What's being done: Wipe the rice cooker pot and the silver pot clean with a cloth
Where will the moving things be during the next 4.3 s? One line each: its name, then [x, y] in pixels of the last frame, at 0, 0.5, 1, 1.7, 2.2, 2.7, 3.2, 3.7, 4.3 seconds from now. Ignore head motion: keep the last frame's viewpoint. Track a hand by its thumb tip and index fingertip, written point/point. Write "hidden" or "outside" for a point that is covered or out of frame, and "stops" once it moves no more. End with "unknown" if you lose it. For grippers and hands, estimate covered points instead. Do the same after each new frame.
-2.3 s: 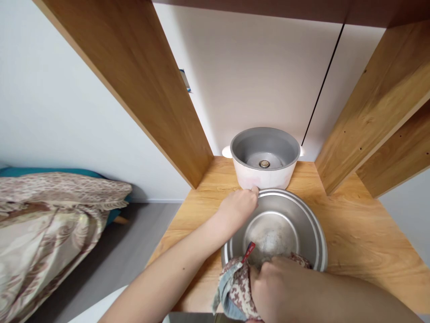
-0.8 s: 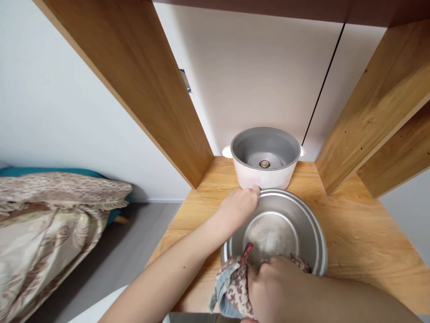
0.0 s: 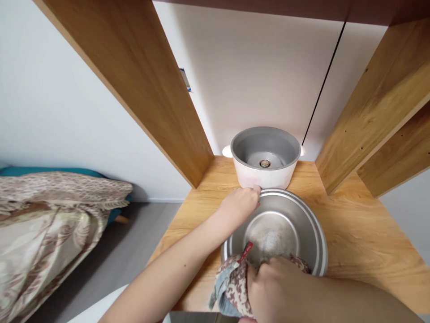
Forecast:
left hand: [253, 202]/[254, 197] [253, 202]/[254, 197] [254, 201]/[254, 196] [254, 202]/[253, 196] [255, 202]/[253, 196] [241, 206]/[243, 203] [242, 207]/[245, 201] [243, 206]/[246, 200] [244, 205]/[247, 198]

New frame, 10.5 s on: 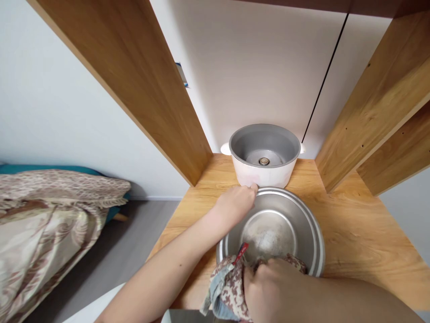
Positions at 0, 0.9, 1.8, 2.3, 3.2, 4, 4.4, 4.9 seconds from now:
right hand: outside/[246, 287] outside/[246, 296] outside/[247, 295] outside/[247, 298] outside/[245, 295] outside/[244, 296] outside/[245, 296] outside/[247, 302]

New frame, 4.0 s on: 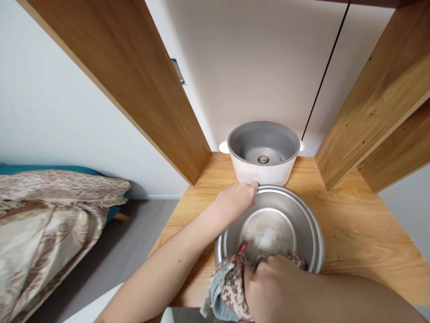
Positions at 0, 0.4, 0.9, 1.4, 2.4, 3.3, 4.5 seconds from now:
left hand: [248, 201]/[250, 195] [248, 202]/[251, 196] [248, 202]/[250, 195] [250, 201]/[252, 194] [238, 202]/[245, 196] stops

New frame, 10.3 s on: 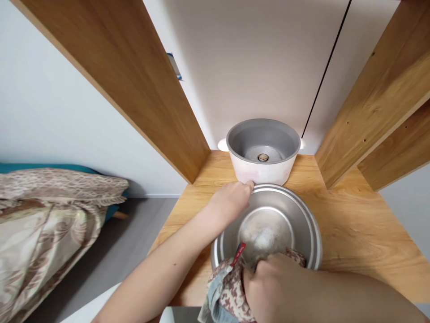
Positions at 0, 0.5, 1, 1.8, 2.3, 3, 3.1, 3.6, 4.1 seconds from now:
right hand: outside/[247, 297] outside/[248, 301] outside/[246, 298] outside/[247, 299] outside/[248, 299] outside/[249, 298] outside/[249, 299] [243, 320]/[248, 297] [240, 322]/[244, 300]

